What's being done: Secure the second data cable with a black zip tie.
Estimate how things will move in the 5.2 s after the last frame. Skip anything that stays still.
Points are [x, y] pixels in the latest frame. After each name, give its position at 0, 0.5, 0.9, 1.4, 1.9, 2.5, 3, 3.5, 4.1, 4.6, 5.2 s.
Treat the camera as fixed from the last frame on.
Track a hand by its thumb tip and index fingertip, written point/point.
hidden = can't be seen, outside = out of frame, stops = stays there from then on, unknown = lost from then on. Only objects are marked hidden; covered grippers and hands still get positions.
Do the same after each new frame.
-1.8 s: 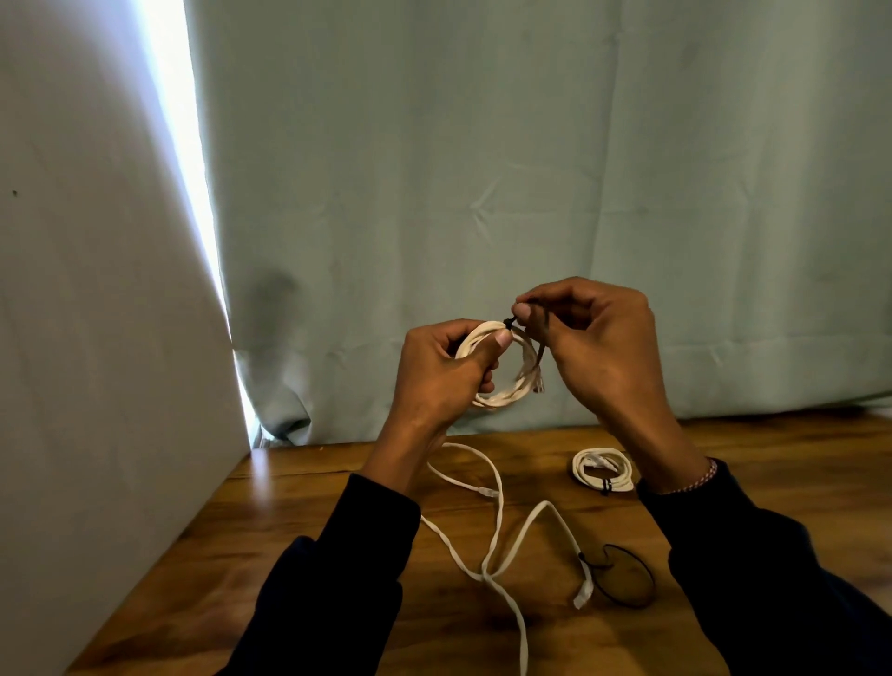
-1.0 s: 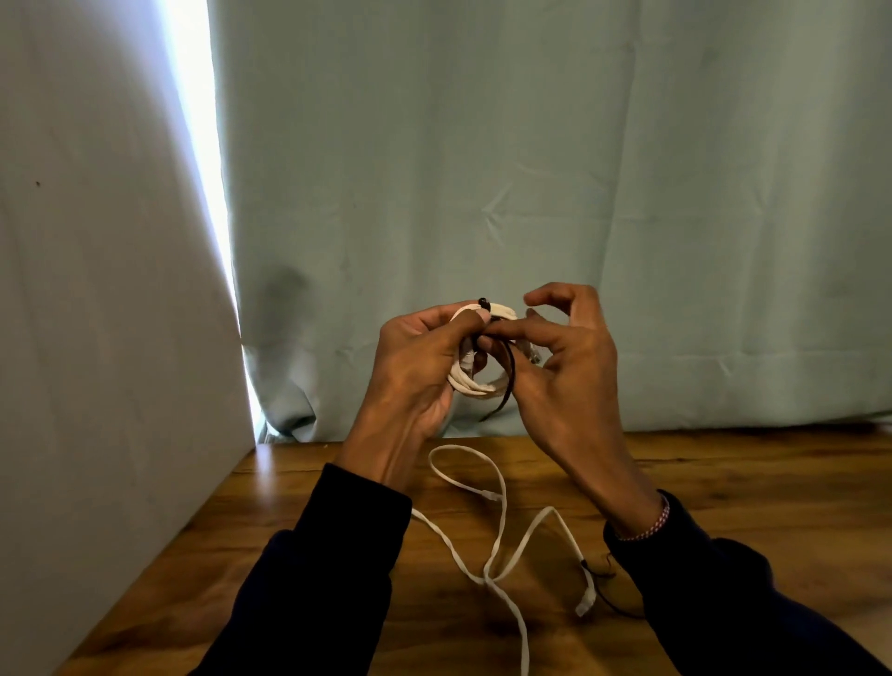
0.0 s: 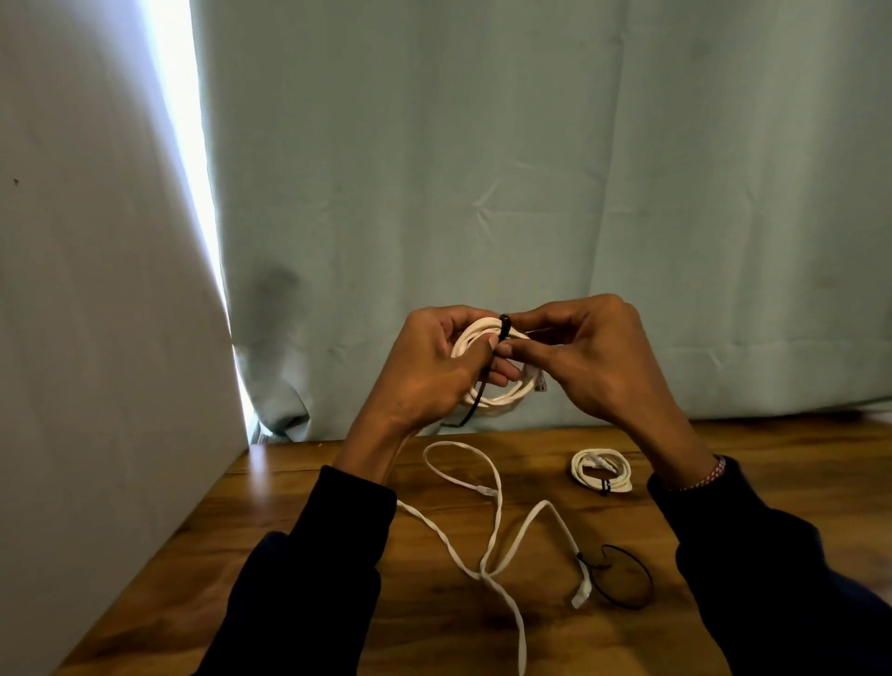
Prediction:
coiled white data cable: [496, 362] [506, 363] [501, 361] [498, 366] [494, 365] [517, 376] [508, 366] [494, 360] [491, 359] [480, 357] [498, 362]
black zip tie: [503, 330] [523, 331] [518, 327] [520, 320] [514, 322] [540, 344] [526, 327] [498, 317] [499, 316] [490, 326] [511, 321]
left hand: [491, 336]/[502, 320] [511, 341]/[520, 316] [509, 336]/[497, 281] [512, 335]/[510, 325] [508, 333]/[509, 323] [530, 341]/[534, 349] [515, 314]/[524, 339] [477, 313]/[492, 303] [496, 321]/[496, 323] [484, 320]/[484, 319] [501, 328]/[504, 320]
right hand: [504, 339]/[506, 311] [506, 339]/[525, 318] [501, 339]/[523, 326] [503, 337]/[520, 323] [524, 318]/[514, 301] [541, 312]/[545, 315] [538, 301]/[533, 296] [515, 334]/[511, 323] [514, 354]/[502, 332] [495, 354]/[501, 301] [508, 339]/[505, 303]

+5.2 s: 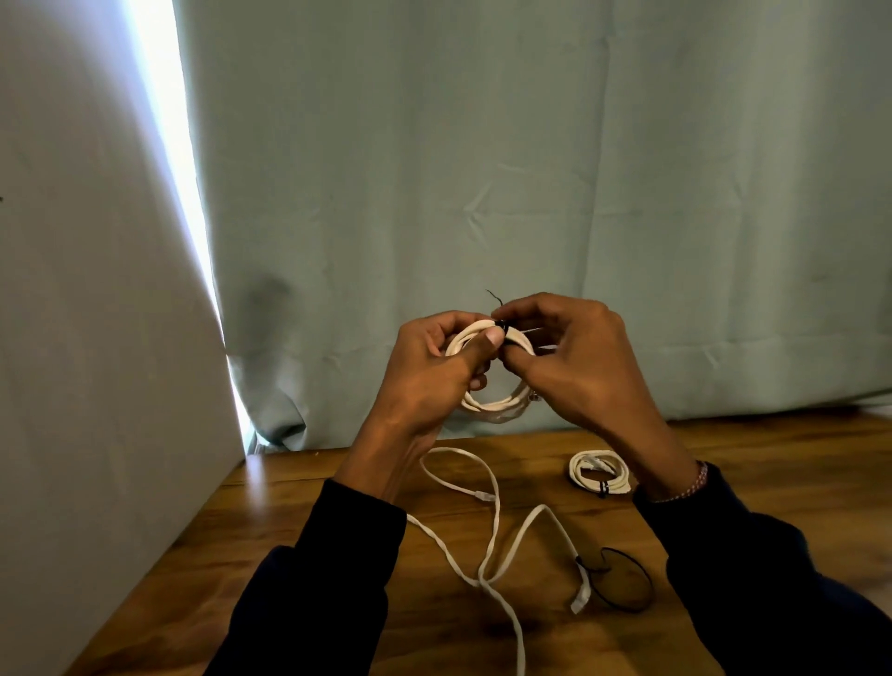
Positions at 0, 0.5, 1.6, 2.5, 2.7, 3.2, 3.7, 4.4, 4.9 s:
coiled white data cable: [491, 368] [491, 366] [469, 353] [478, 356] [477, 354] [488, 359] [490, 358] [485, 350] [490, 351]
black zip tie: [502, 326] [504, 320] [480, 313] [502, 322] [502, 320] [516, 330] [517, 330] [511, 317] [512, 318]
left hand: [493, 333]/[495, 325] [492, 333]/[505, 327] [470, 319]/[479, 311] [493, 324]/[498, 309] [490, 322]/[495, 308] [505, 331]/[512, 313] [504, 330]/[508, 313] [497, 322]/[506, 303] [500, 321]/[507, 305]
right hand: [500, 344]/[496, 308] [517, 305]/[520, 284] [510, 316]/[502, 297] [523, 332]/[518, 322] [518, 324]/[517, 323] [528, 334]/[531, 338] [529, 337]/[525, 341] [526, 325]/[523, 311] [524, 315]/[525, 319]

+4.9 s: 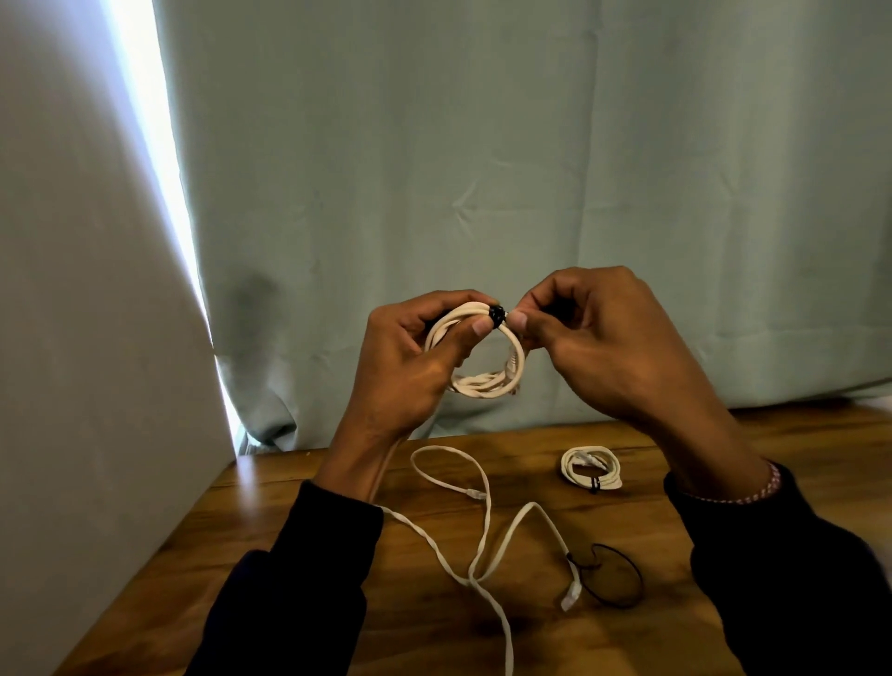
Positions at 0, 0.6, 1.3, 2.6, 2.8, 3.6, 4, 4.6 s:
black zip tie: [498, 315] [494, 317] [490, 317] [489, 322] [489, 325] [488, 308] [496, 316] [480, 320]
left hand: [486, 318]/[493, 302] [484, 320]/[491, 304] [479, 320]/[485, 303] [479, 327]/[486, 311] [480, 328]/[485, 313] [476, 314]/[468, 289] [485, 314]/[476, 293] [466, 305]/[469, 306]
right hand: [510, 311]/[511, 315] [505, 313]/[505, 314] [501, 307]/[502, 313] [501, 316]/[503, 328] [500, 318]/[499, 327] [488, 320]/[475, 285] [496, 329]/[485, 299] [473, 332]/[481, 288]

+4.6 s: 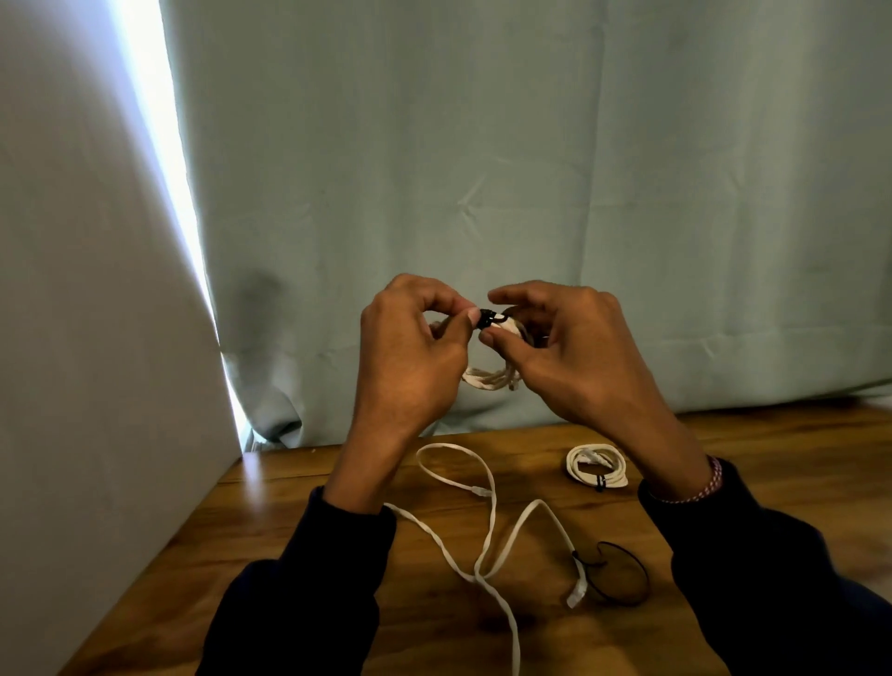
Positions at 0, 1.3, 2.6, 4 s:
coiled white data cable: [485, 351] [479, 332] [485, 304] [452, 338]
black zip tie: [486, 318] [481, 304] [499, 284] [463, 380]
left hand: [473, 303]/[476, 304] [462, 302]/[477, 317] [474, 312]/[478, 334] [438, 298]/[450, 326]
right hand: [480, 329]/[487, 286] [475, 320]/[496, 275] [494, 297]/[484, 306] [481, 340]/[476, 341]

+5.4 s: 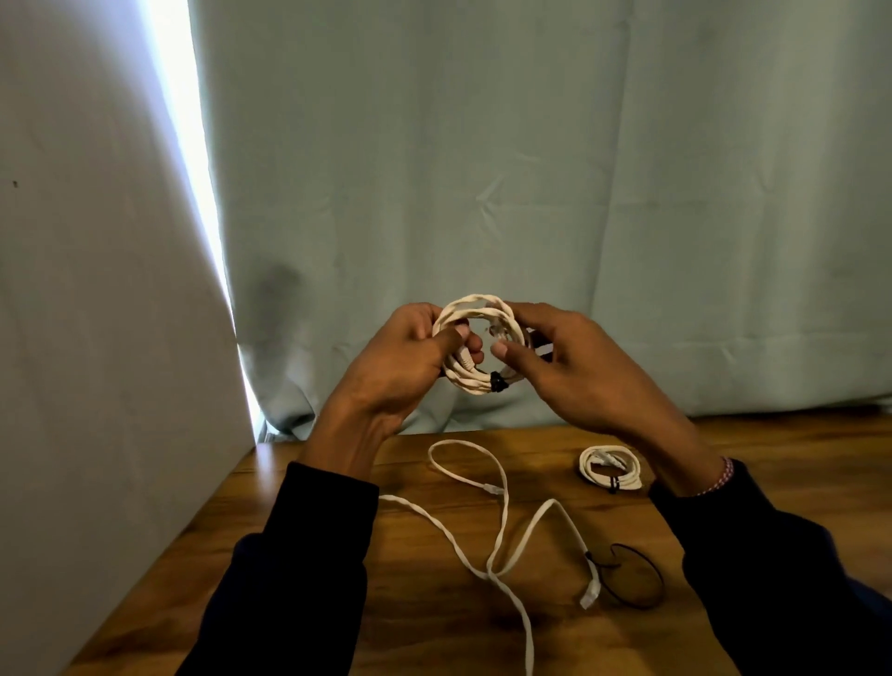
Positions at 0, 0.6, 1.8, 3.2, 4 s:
coiled white data cable: [479, 343] [469, 330] [466, 355] [469, 365] [527, 357]
black zip tie: [498, 381] [474, 292] [481, 312] [474, 320] [525, 313]
left hand: [455, 329]/[471, 331] [462, 319]/[460, 337] [459, 319]/[484, 329] [450, 300]/[470, 346] [504, 349]/[512, 352]
right hand: [494, 340]/[483, 303] [506, 355]/[482, 315] [492, 338]/[466, 335] [491, 324]/[474, 332] [549, 342]/[551, 335]

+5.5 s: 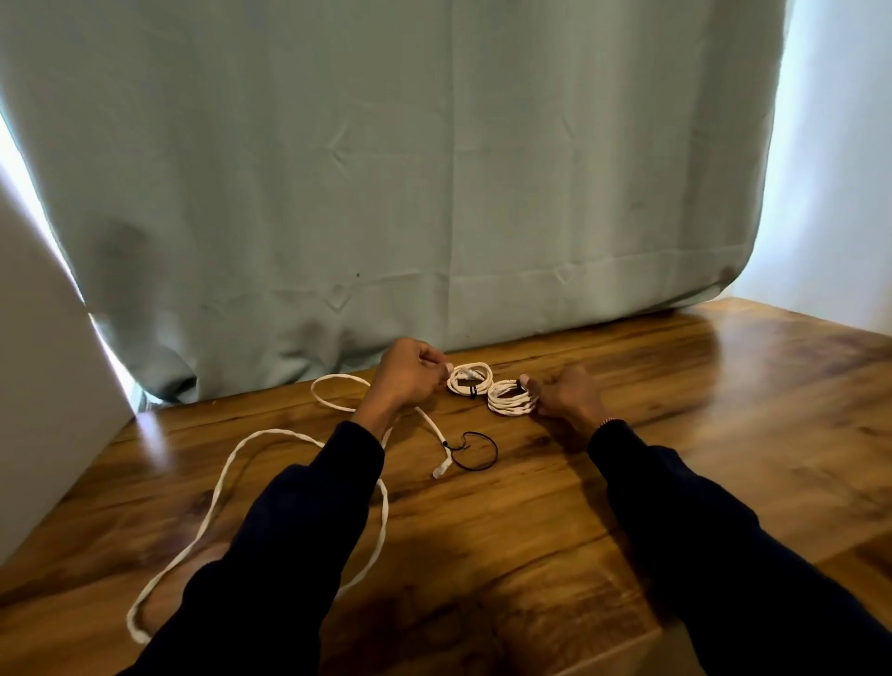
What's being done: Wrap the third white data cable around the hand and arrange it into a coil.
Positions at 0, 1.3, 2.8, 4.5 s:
coiled white data cable: [511, 397] [472, 397] stops
long white data cable: [385, 481] [268, 413] [261, 358] [336, 308]
left hand: [452, 370]/[451, 366] [296, 286]/[324, 347] [247, 240]/[259, 274] [223, 221]/[252, 261]
right hand: [522, 376]/[539, 404] [298, 333]/[300, 335] [272, 223]/[264, 220] [255, 216]/[240, 209]

